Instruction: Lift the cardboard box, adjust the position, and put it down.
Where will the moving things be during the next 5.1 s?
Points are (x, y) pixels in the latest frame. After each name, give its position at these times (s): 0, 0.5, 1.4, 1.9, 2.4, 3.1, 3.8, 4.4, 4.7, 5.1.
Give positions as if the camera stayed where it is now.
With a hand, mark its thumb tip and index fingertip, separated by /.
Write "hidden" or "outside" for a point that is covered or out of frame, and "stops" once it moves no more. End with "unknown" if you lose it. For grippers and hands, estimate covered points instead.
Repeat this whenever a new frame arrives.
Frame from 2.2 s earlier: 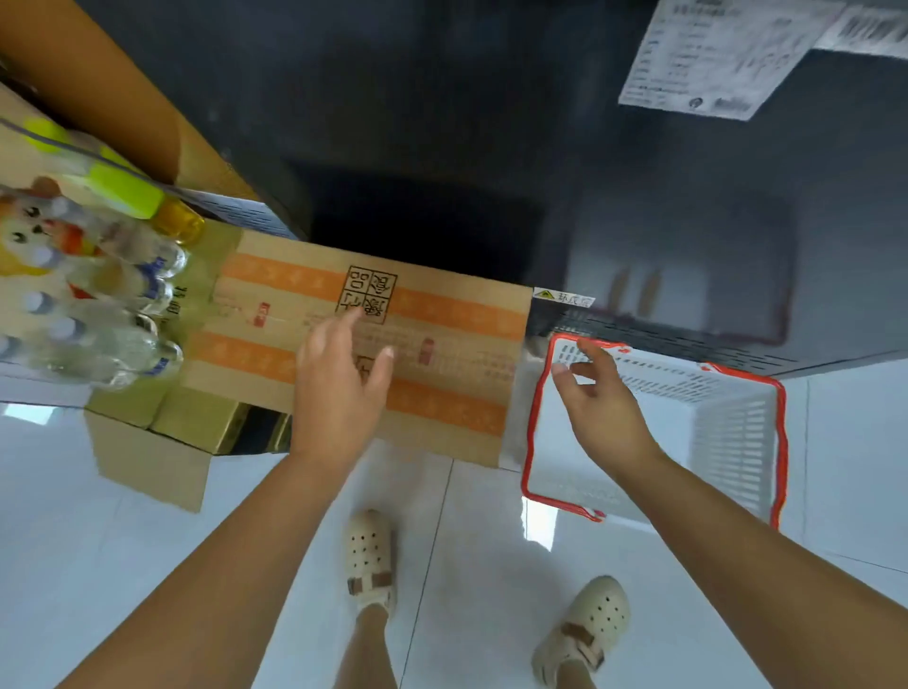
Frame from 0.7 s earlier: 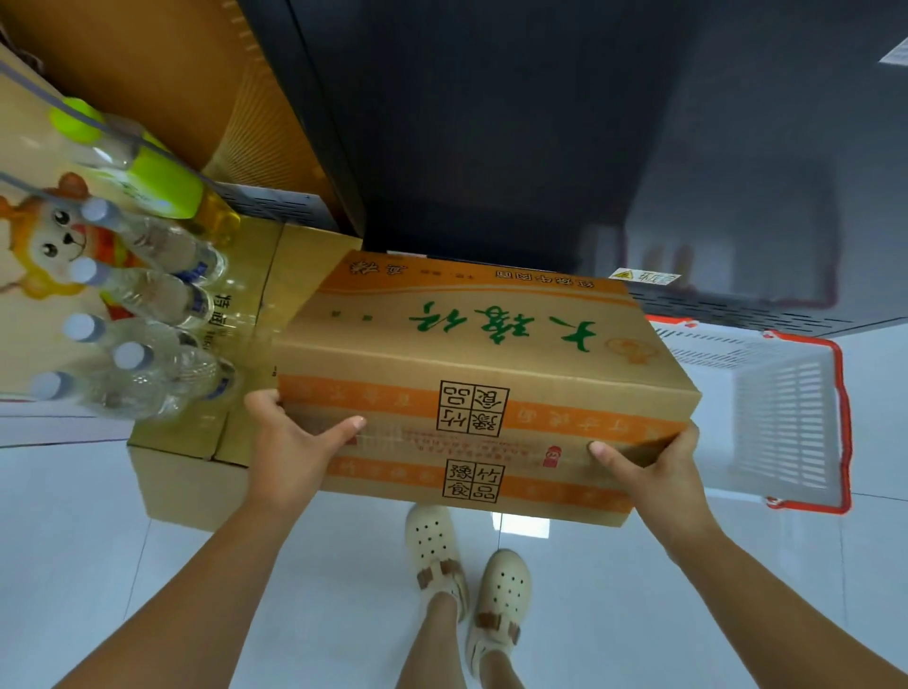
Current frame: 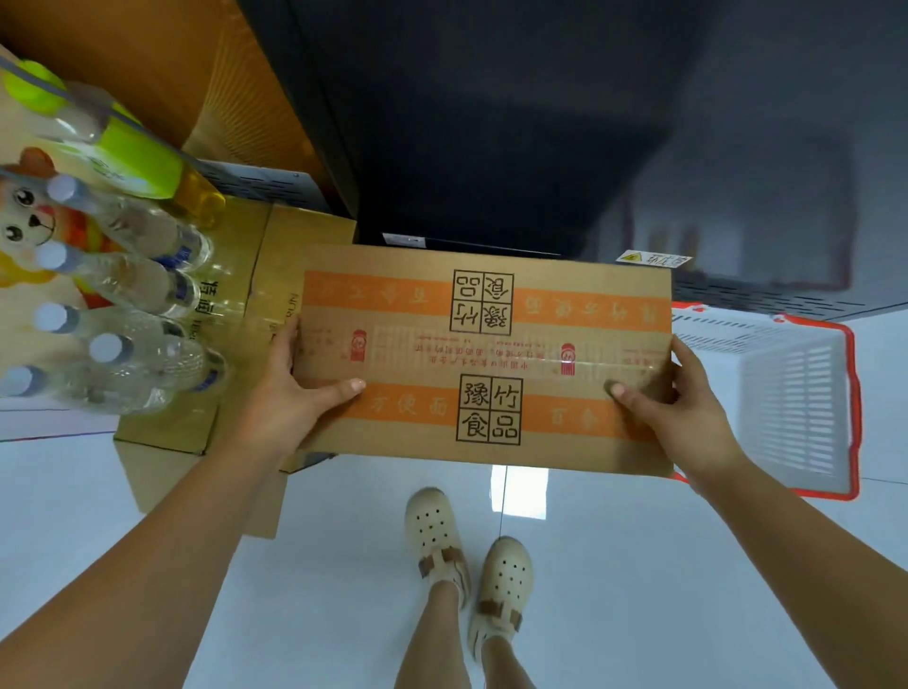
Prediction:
brown cardboard noodle box with orange stripes: (485, 358) (490, 354) (482, 307) (484, 336) (485, 374) (483, 327) (489, 336) (485, 359) (497, 335) (476, 348)
left hand: (363, 383)/(302, 316) (352, 362)/(297, 324) (374, 378)/(326, 345) (341, 301)/(316, 295) (369, 389)/(323, 353) (370, 291)/(325, 273) (302, 335)/(310, 360) (332, 382)/(289, 343) (354, 372)/(314, 352) (357, 375)/(328, 373)
right hand: (611, 389)/(653, 338) (645, 381)/(675, 354) (597, 398)/(624, 378) (650, 336)/(678, 346) (593, 426)/(635, 398) (593, 283)/(662, 262) (672, 339)/(698, 359) (628, 435)/(653, 377) (600, 390)/(651, 361) (381, 278)/(410, 207)

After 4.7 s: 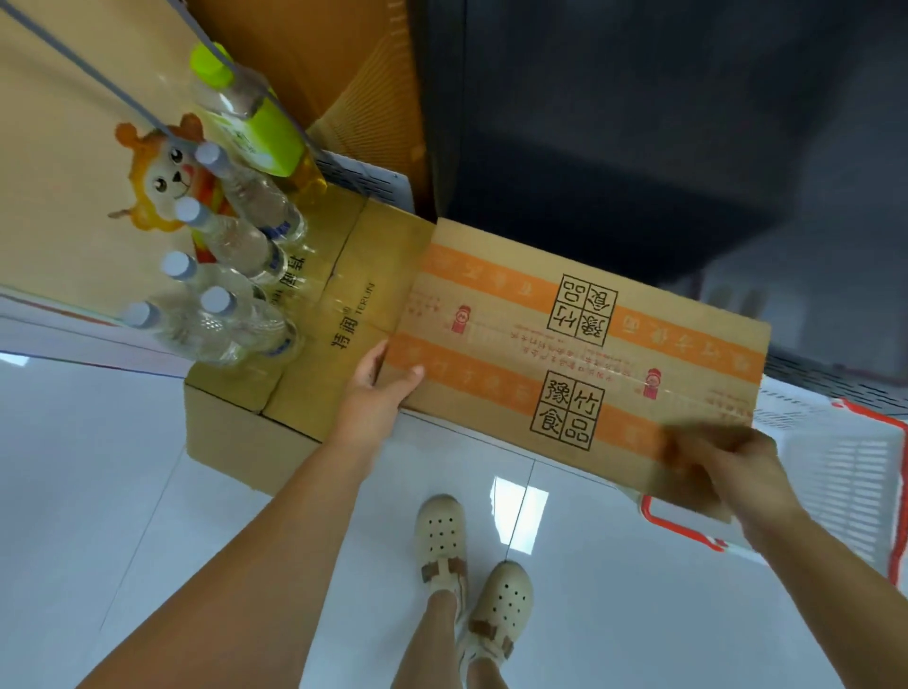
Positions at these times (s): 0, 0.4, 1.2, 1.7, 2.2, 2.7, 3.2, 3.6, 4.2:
brown cardboard noodle box with orange stripes: (575, 362) (566, 374) (583, 356) (596, 386) (537, 374) (541, 382) (543, 405) (523, 380) (529, 381)
left hand: (429, 368)/(391, 342) (429, 372)/(397, 365) (533, 398)/(444, 326) (404, 380)/(376, 374) (471, 340)/(435, 277) (730, 380)/(684, 331) (726, 400)/(695, 329) (707, 391)/(698, 325) (464, 312)/(390, 260)
right hand: (661, 435)/(713, 418) (471, 287)/(505, 226) (640, 312)/(685, 233) (506, 302)/(534, 216) (562, 398)/(601, 362) (667, 480)/(681, 500) (619, 527)/(652, 539) (650, 512)/(670, 525) (666, 403)/(699, 419)

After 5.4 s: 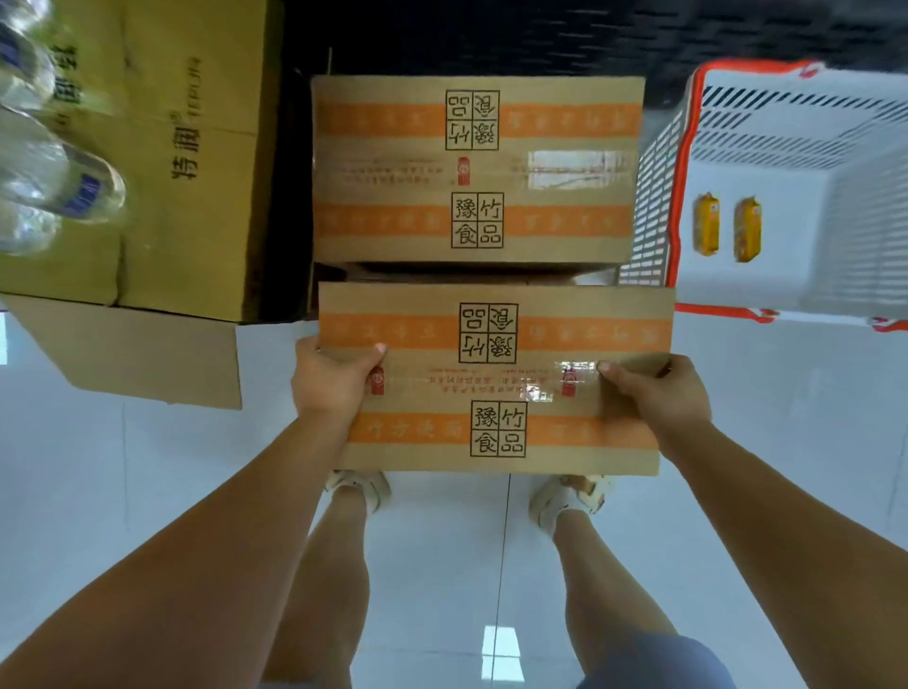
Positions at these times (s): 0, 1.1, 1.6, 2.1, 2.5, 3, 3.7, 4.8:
brown cardboard noodle box with orange stripes: (494, 378) (477, 392) (477, 392) hidden hidden hidden hidden hidden
brown cardboard noodle box with orange stripes: (475, 173) (481, 162) (597, 120) (490, 432) (490, 455) (489, 480) (480, 514) (473, 457)
left hand: (385, 341)/(336, 337) (373, 167)/(330, 160) (287, 174)/(210, 140) (301, 426)/(223, 385) (299, 330)/(263, 307) (273, 576)/(181, 473) (269, 484)/(225, 413) (292, 401)/(185, 301)
right hand: (598, 360)/(632, 361) (591, 173)/(617, 170) (907, 153)/outside (683, 462)/(743, 433) (700, 377)/(729, 366) (705, 582)/(788, 509) (670, 538)/(775, 445) (688, 422)/(860, 289)

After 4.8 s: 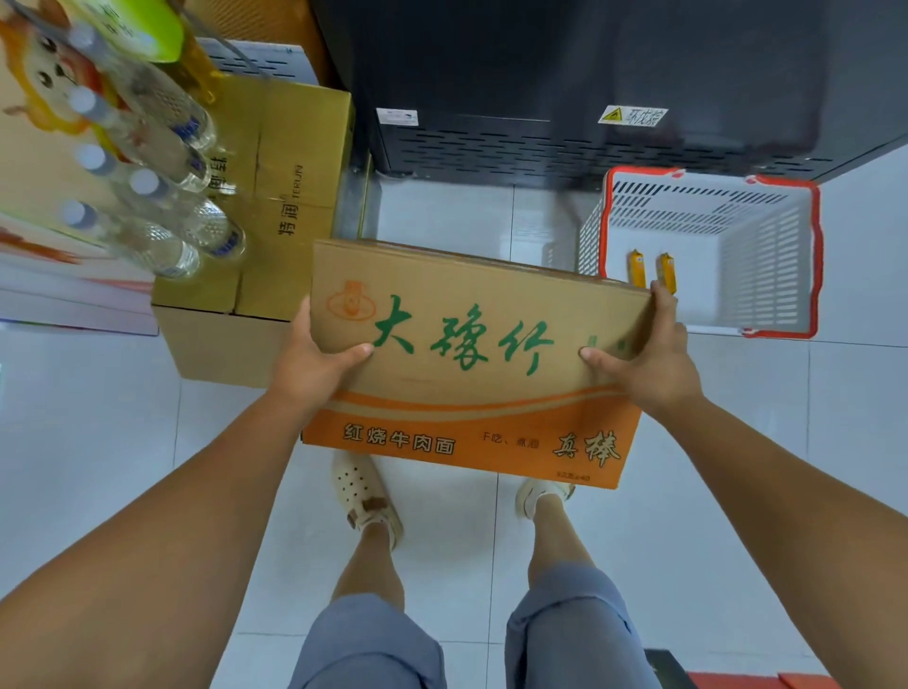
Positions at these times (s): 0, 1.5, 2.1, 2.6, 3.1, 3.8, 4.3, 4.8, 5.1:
brown cardboard noodle box with orange stripes: (475, 364) (478, 344) (493, 294) (481, 375) (482, 356) (481, 361) (488, 372) (480, 380) (444, 385)
left hand: (376, 345)/(314, 296) (373, 301)/(347, 307) (377, 302)/(323, 290) (368, 400)/(341, 372) (358, 391)/(314, 386) (356, 366)/(308, 364) (407, 407)/(351, 399) (314, 415)/(285, 412) (295, 419)/(282, 429)
right hand: (585, 351)/(656, 281) (577, 346)/(624, 328) (608, 333)/(658, 318) (594, 430)/(617, 402) (550, 351)/(614, 291) (459, 272)/(489, 230) (528, 298)/(558, 271) (411, 308)/(432, 255) (414, 357)/(422, 296)

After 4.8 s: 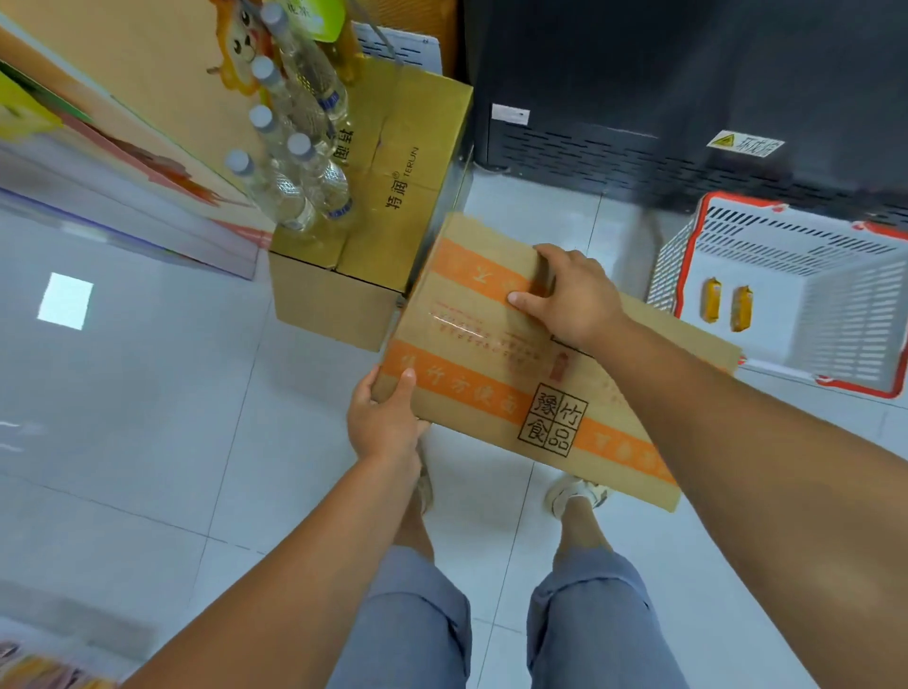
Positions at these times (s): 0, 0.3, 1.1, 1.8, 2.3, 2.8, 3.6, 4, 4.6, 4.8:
brown cardboard noodle box with orange stripes: (560, 367) (516, 372) (505, 371) (506, 364) (505, 357) (532, 349) (575, 234) (557, 246) (557, 237) (559, 228)
left hand: (410, 368)/(383, 362) (383, 371)/(367, 378) (680, 379)/(666, 331) (668, 357)/(674, 304) (510, 307)/(487, 237) (441, 306)/(413, 303) (501, 185)/(475, 186) (494, 210)/(471, 207) (490, 228)/(460, 205) (474, 303)/(440, 292)
right hand: (511, 291)/(535, 247) (500, 337)/(516, 283) (627, 444)/(635, 446) (633, 432)/(649, 441) (659, 382)/(680, 381) (651, 333)/(670, 344) (668, 221)/(686, 230) (635, 239)/(645, 245) (646, 261)/(668, 259) (633, 337)/(659, 336)

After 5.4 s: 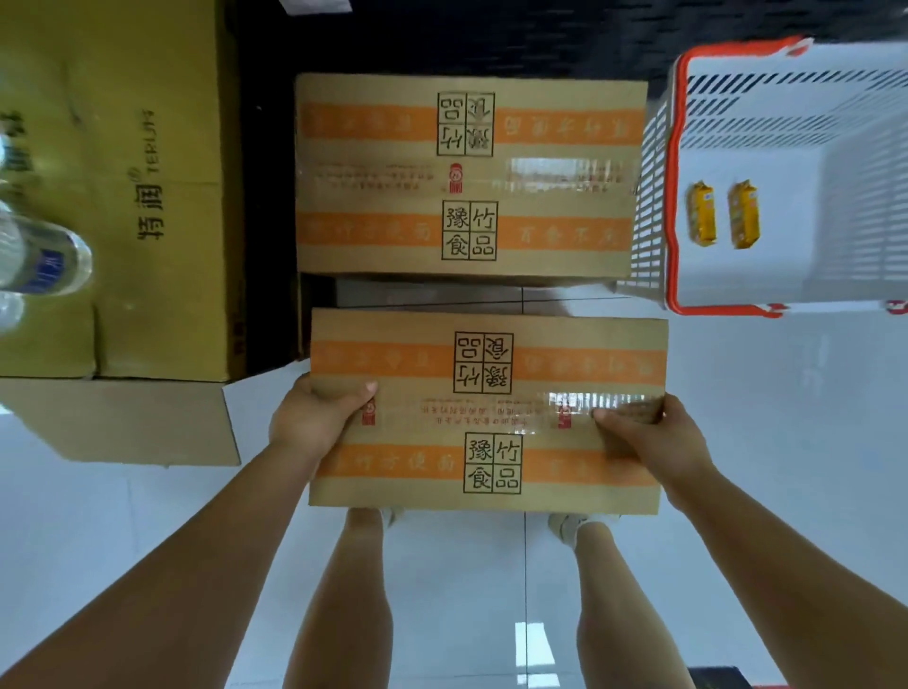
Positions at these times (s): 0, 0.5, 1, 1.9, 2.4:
brown cardboard noodle box with orange stripes: (488, 412) (546, 389) (490, 69) (488, 17) (484, 45)
left hand: (380, 376)/(337, 376) (267, 296)/(227, 321) outside outside outside
right hand: (593, 412)/(629, 401) (851, 398)/(887, 383) outside/(845, 27) (719, 22)/outside (709, 62)/(805, 9)

